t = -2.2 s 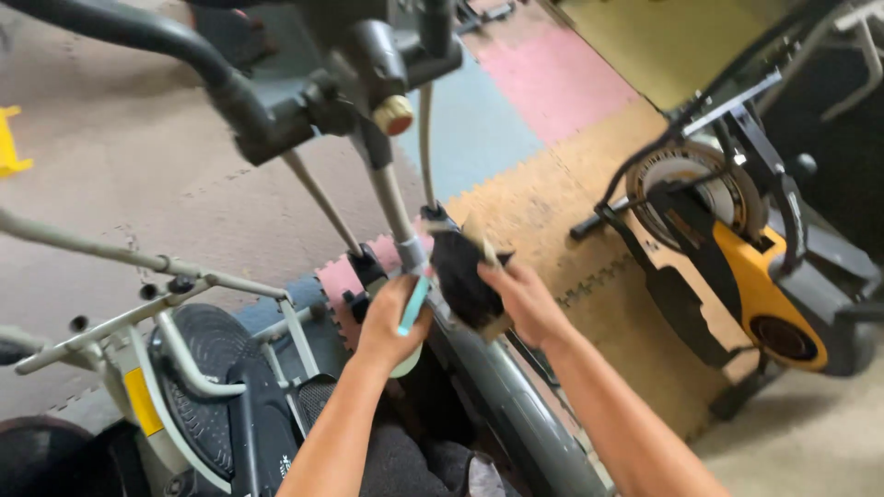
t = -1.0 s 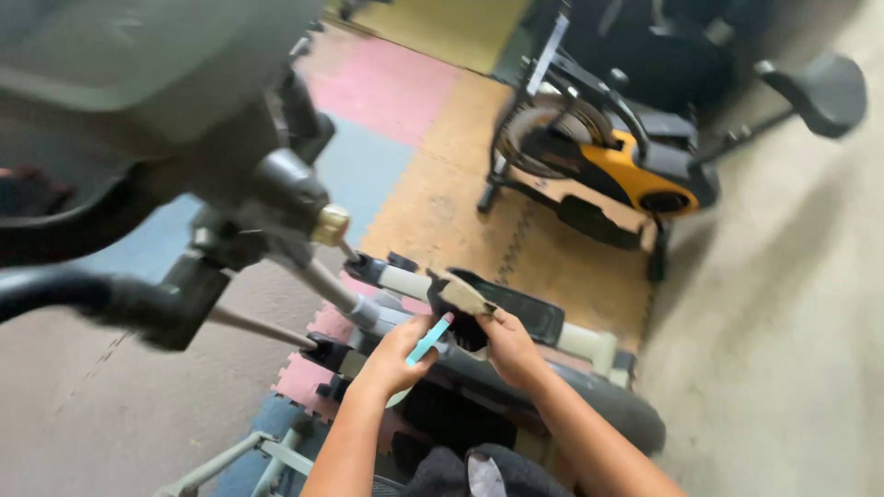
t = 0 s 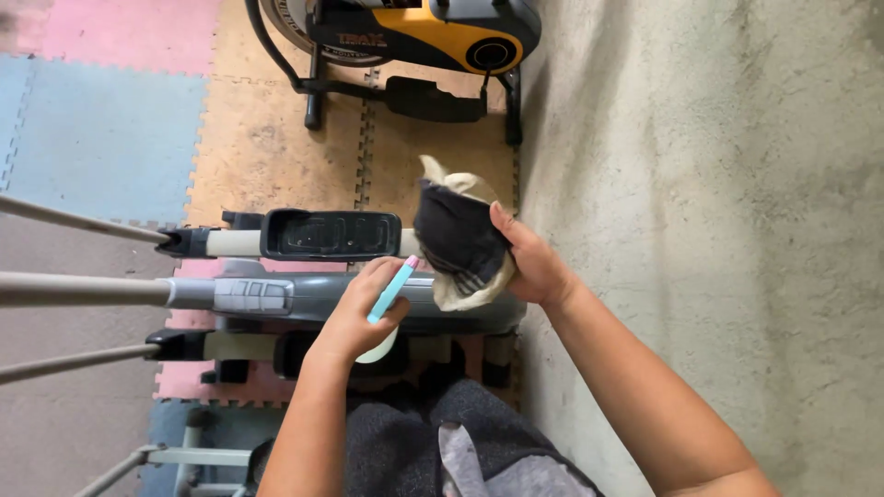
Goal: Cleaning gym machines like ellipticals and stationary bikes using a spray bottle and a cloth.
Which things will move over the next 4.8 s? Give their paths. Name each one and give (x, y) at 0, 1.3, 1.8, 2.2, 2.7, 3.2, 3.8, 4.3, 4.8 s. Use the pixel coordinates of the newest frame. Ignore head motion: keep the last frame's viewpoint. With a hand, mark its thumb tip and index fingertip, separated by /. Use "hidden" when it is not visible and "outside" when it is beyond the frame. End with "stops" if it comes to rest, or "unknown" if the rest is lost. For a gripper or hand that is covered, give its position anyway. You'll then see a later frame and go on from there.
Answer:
spray bottle with turquoise head and pink nozzle: (385, 305) (380, 284) (339, 270) (358, 211) (454, 125) (483, 100) (514, 40) (532, 16) (513, 7)
round blue, black and cream cleaning cloth: (461, 237) (438, 245) (389, 217) (396, 160) (557, 23) outside outside outside outside
left hand: (404, 303)/(411, 265) (399, 272)/(405, 249) (363, 255)/(362, 234) (376, 200)/(372, 177) (465, 128)/(466, 95) (489, 108)/(498, 70) (524, 43)/(534, 4) (539, 21)/outside (524, 13)/outside
right hand: (497, 201)/(444, 211) (460, 255)/(431, 257) (416, 224)/(385, 230) (420, 165)/(391, 175) (559, 60)/(556, 44) outside (576, 26)/outside (582, 6)/outside (581, 8)/outside

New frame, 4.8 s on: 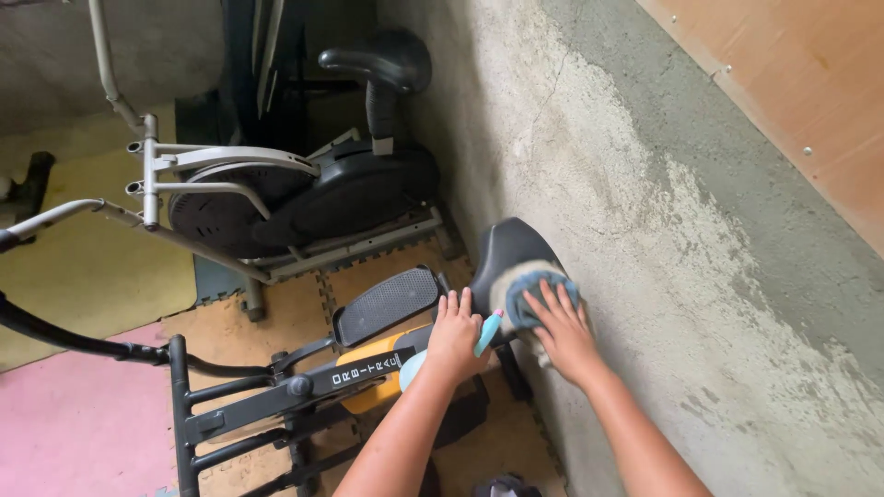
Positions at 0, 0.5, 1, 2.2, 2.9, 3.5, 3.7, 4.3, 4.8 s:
spray bottle with turquoise head and pink nozzle: (470, 344) (471, 346) (473, 342) (464, 339) (481, 347) (472, 372) (468, 396) (441, 491) outside
round blue, black and cream cleaning cloth: (536, 297) (514, 266) (505, 263) (496, 247) (503, 275) (559, 297) (526, 303) (462, 371) (487, 334)
left hand: (483, 348)/(473, 328) (478, 351)/(469, 330) (480, 342)/(474, 326) (470, 344)/(469, 323) (486, 355)/(494, 325) (481, 369)/(484, 346) (479, 393)/(479, 365) (449, 482)/(443, 449) outside/(410, 474)
right hand: (535, 329)/(526, 293) (505, 292)/(506, 256) (492, 279)/(478, 259) (486, 257)/(484, 243) (503, 303)/(491, 277) (561, 345)/(534, 307) (522, 345)/(498, 314) (469, 390)/(456, 364) (471, 363)/(460, 364)

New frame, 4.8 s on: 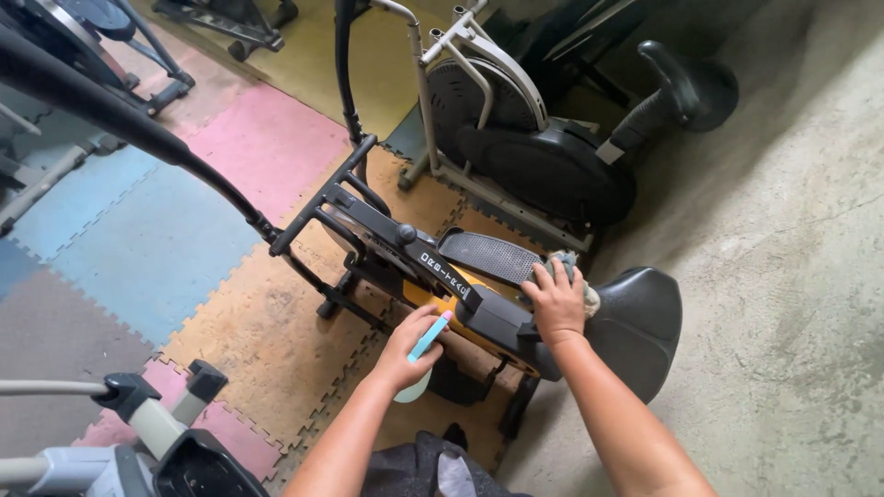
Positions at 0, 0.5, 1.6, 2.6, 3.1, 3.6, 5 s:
spray bottle with turquoise head and pink nozzle: (423, 348) (405, 346) (384, 330) (357, 237) (357, 232) (382, 212) (385, 221)
round blue, black and cream cleaning cloth: (566, 277) (469, 326) (424, 292) (380, 193) (378, 197) (427, 216) (423, 215)
left hand: (436, 349)/(445, 325) (417, 350)/(428, 326) (390, 336)/(400, 308) (368, 232)/(365, 215) (366, 233)/(363, 212) (392, 216)/(394, 196) (395, 219)/(398, 204)
right hand: (537, 291)/(527, 286) (484, 319)/(479, 291) (448, 285)/(425, 281) (379, 224)/(374, 188) (368, 219)/(377, 192) (411, 243)/(430, 213) (422, 239)/(416, 211)

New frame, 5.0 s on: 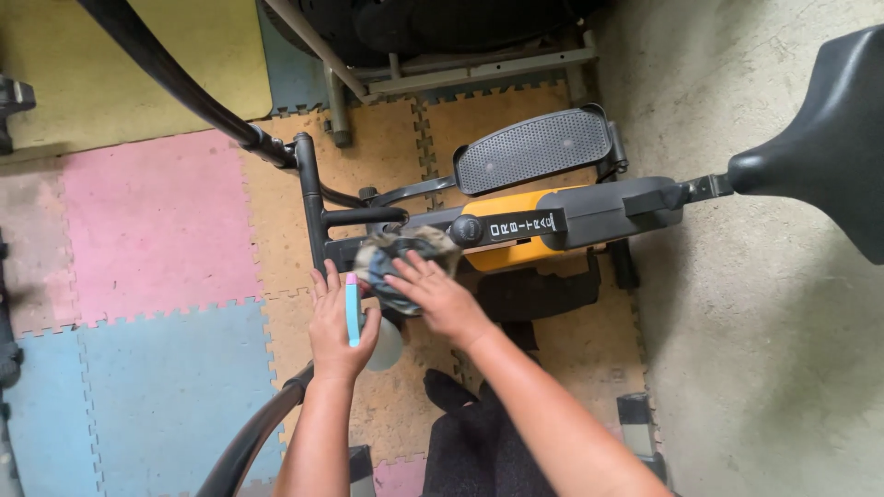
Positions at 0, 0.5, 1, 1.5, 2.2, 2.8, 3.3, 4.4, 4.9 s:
spray bottle with turquoise head and pink nozzle: (362, 322) (381, 331) (415, 317) (430, 308) (433, 307) (434, 306) (435, 304) (429, 299) (405, 307)
round blue, black and cream cleaning cloth: (403, 268) (497, 252) (492, 247) (485, 234) (527, 224) (515, 225) (553, 231) (537, 228) (464, 256)
left hand: (373, 307)/(361, 283) (393, 317)/(380, 290) (425, 317)/(419, 283) (436, 308)/(435, 276) (437, 311)/(432, 278) (440, 307)/(433, 275) (437, 299)/(430, 269) (432, 295)/(422, 263) (416, 300)/(408, 263)
right hand: (425, 300)/(391, 274) (512, 274)/(507, 235) (489, 275)/(492, 242) (483, 270)/(482, 230) (535, 243)/(539, 210) (517, 259)/(512, 219) (560, 244)/(560, 213) (536, 257)/(540, 221) (456, 287)/(468, 247)

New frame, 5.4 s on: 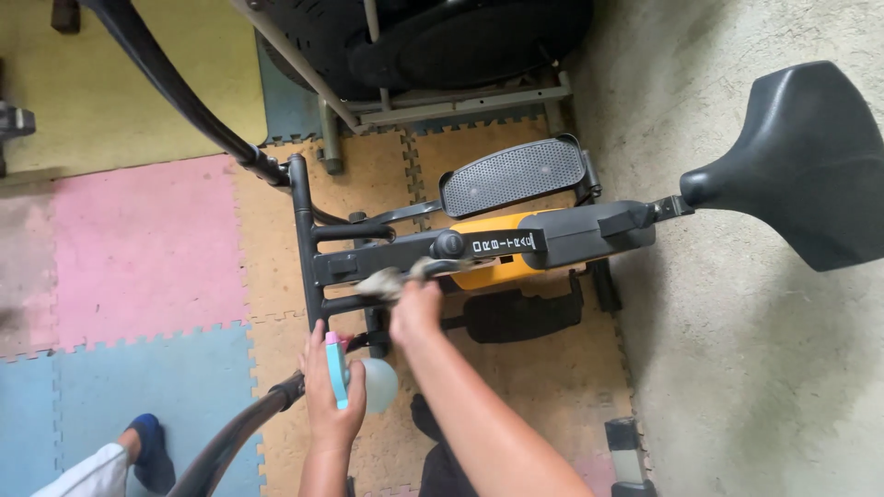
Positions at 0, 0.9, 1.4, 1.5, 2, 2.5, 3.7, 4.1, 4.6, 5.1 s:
spray bottle with turquoise head and pink nozzle: (351, 377) (468, 389) (513, 361) (511, 344) (504, 301) (503, 299) stops
round blue, black and cream cleaning cloth: (407, 277) (503, 367) (558, 293) (557, 255) (495, 250) (562, 285) (577, 270) (542, 272) (530, 248) (487, 255)
left hand: (357, 361)/(346, 335) (483, 389)/(477, 365) (515, 367)/(527, 328) (520, 344)/(523, 308) (505, 307)/(512, 271) (505, 307)/(511, 274) (509, 303)/(511, 270) stops
right hand: (409, 280)/(407, 273) (506, 379)/(497, 337) (569, 304)/(559, 275) (573, 284)/(565, 248) (504, 262)/(487, 258) (546, 320)/(551, 286) (600, 305)/(578, 275) (545, 304)/(538, 275) (518, 262)/(528, 236) (510, 267)/(489, 263)

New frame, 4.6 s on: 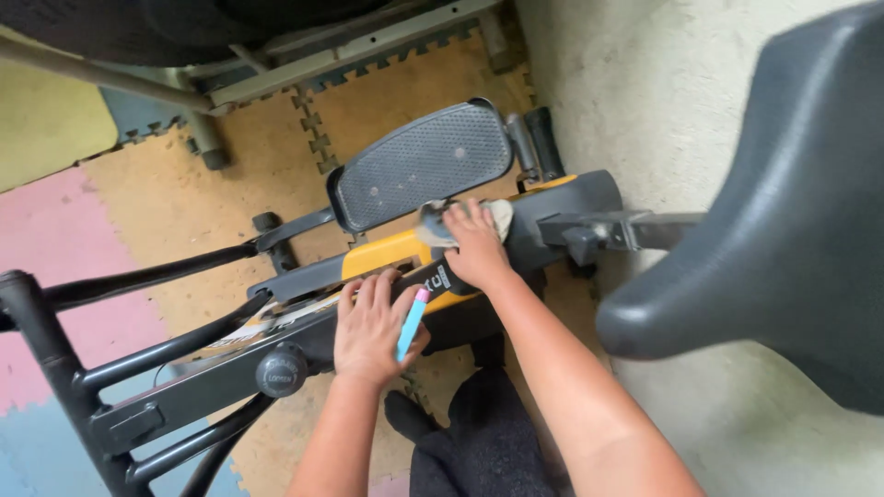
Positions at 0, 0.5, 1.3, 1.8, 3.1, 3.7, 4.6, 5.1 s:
spray bottle with turquoise head and pink nozzle: (410, 327) (410, 324) (425, 287) (446, 279) (398, 305) (407, 309) (452, 439) (554, 305)
round blue, black and cream cleaning cloth: (461, 221) (408, 244) (512, 298) (530, 218) (500, 183) (482, 251) (547, 342) (750, 196)
left hand: (417, 331)/(413, 288) (421, 327)/(415, 286) (431, 288)/(434, 251) (456, 280)/(459, 245) (408, 302)/(404, 269) (413, 316)/(410, 276) (470, 422)/(474, 385) (575, 312)/(589, 239)
right hand: (450, 244)/(456, 205) (439, 253)/(413, 254) (527, 301)/(520, 283) (554, 190)/(568, 179) (488, 191)/(506, 173) (494, 273)/(470, 240) (563, 351)/(558, 311) (647, 268)/(648, 192)

